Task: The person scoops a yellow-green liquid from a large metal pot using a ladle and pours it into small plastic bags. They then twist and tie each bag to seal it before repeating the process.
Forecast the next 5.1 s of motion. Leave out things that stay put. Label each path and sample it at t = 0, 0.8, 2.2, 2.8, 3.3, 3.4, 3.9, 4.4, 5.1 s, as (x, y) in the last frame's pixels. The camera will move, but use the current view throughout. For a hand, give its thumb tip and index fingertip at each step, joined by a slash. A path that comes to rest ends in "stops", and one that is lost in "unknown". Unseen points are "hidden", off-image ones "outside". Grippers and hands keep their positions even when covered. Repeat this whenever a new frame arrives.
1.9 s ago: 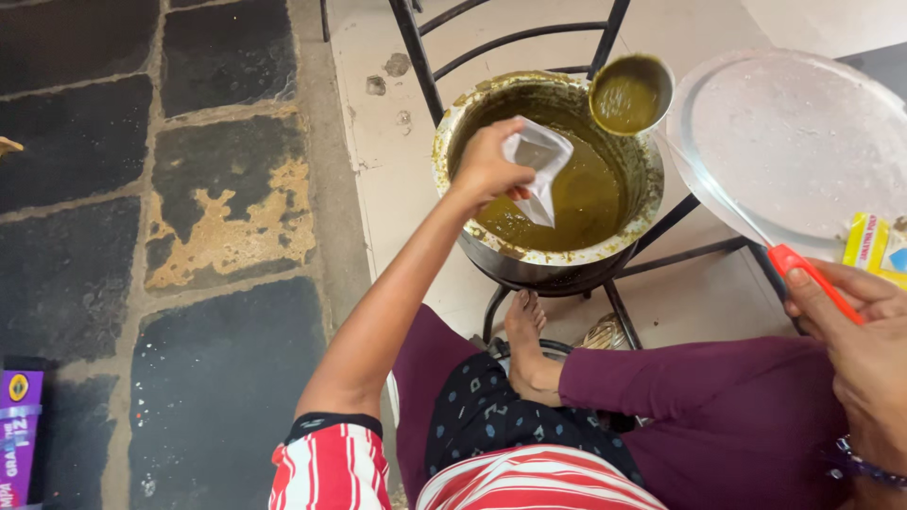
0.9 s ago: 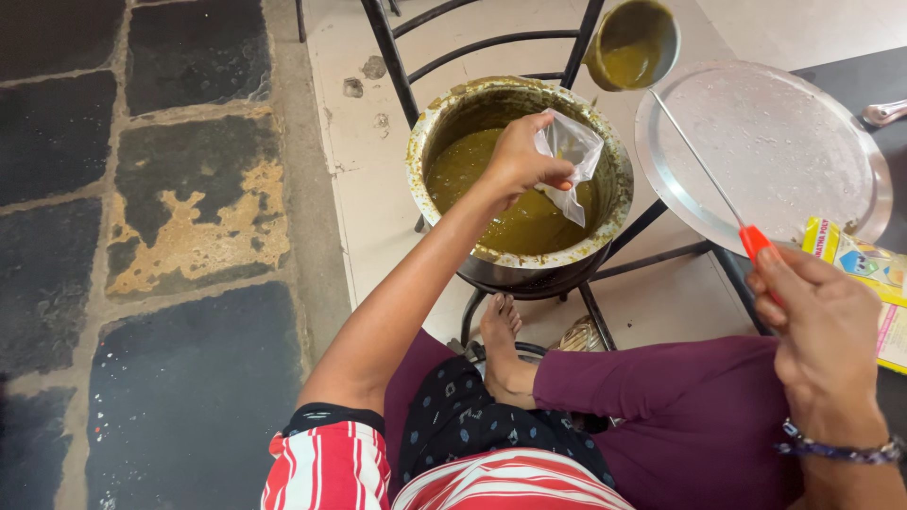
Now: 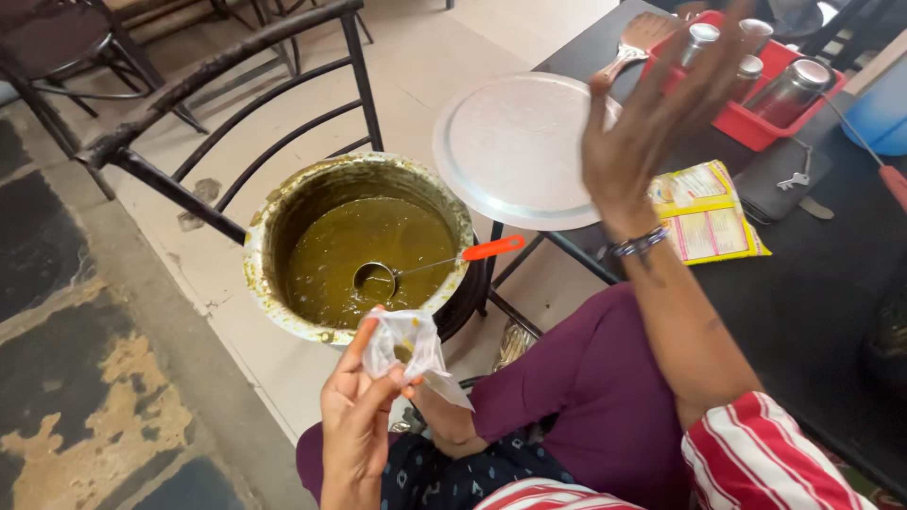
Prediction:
small clear plastic bag: (408, 353) (428, 283) (426, 248) (429, 241) (435, 243) (435, 237) (423, 282) (419, 310) (402, 429)
left hand: (403, 367)/(378, 313) (400, 301)/(384, 267) (378, 257)/(382, 238) (55, 249)/(136, 238) (216, 231)/(276, 209) (198, 223)/(301, 164) (395, 340)/(421, 307) (381, 324)/(395, 303) (356, 397)/(344, 414)
right hand: (564, 112)/(623, 49) (445, 257)/(431, 261) (468, 277)/(458, 275) (474, 246)/(448, 232) (469, 240)/(446, 228) (474, 239)/(444, 227) (484, 284)/(427, 261) (465, 291)/(449, 269) (397, 388)/(407, 378)

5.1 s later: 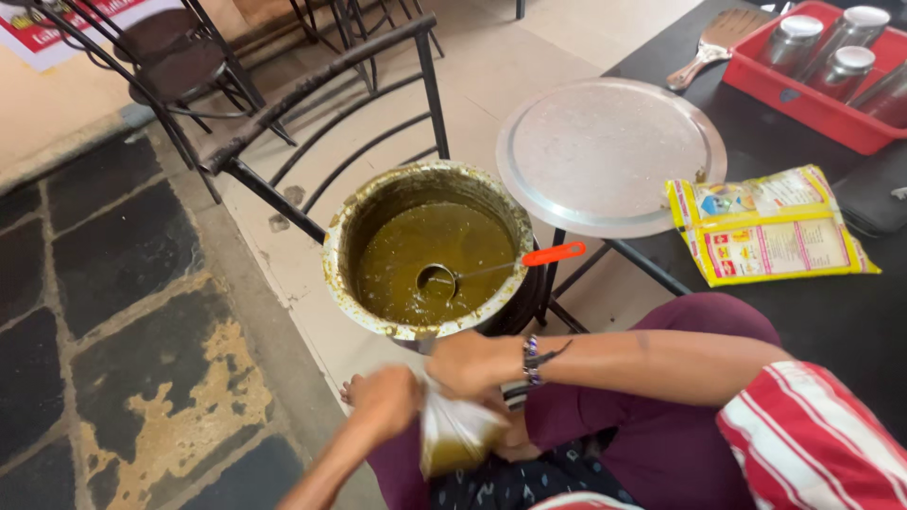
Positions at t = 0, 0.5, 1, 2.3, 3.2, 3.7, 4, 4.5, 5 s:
small clear plastic bag: (456, 429) (418, 373) (477, 450) (490, 368) (467, 340) (426, 302) (464, 309) (472, 287) (496, 313)
left hand: (415, 393)/(403, 408) (400, 350)/(404, 374) (453, 436)/(442, 432) (481, 359)/(476, 358) (450, 345)/(449, 331) (433, 328)/(450, 321) (456, 319)/(461, 303) (475, 309)/(482, 319) (475, 319)/(482, 301)
right hand: (453, 389)/(463, 380) (424, 344)/(432, 369) (494, 429)/(493, 415) (472, 341)/(474, 331) (465, 356)/(456, 329) (463, 340)/(444, 323) (468, 296)/(463, 287) (479, 260)/(477, 257) (480, 298)/(486, 285)

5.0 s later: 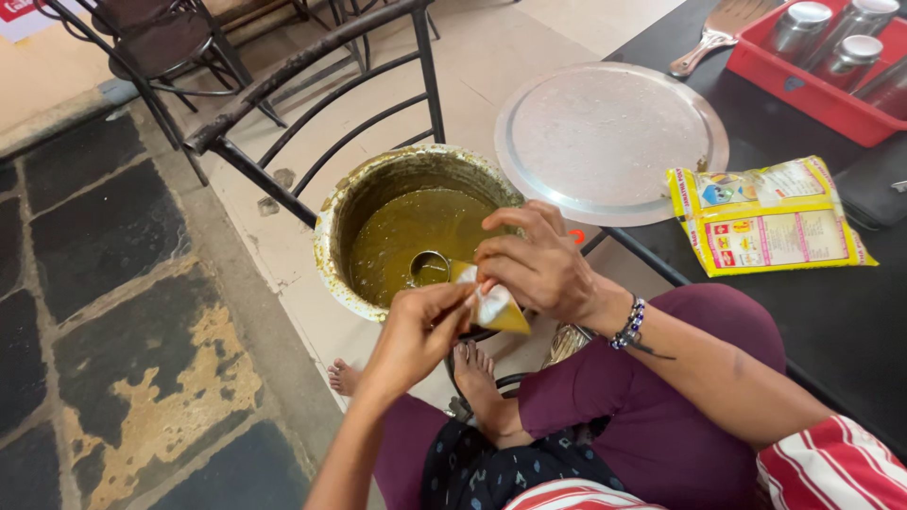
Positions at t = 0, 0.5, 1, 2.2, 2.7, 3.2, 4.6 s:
small clear plastic bag: (492, 302) (481, 305) (481, 317) (442, 297) (767, 207) hidden hidden
left hand: (470, 307)/(477, 289) (465, 299)/(466, 271) (463, 295)/(458, 279) (430, 297)/(432, 286) (395, 348)/(398, 333) (377, 367)/(381, 353) (422, 384)/(428, 371)
right hand: (476, 286)/(482, 273) (486, 274)/(484, 266) (462, 286)/(458, 284) (458, 304)/(458, 285) (679, 246)/(728, 178) unknown

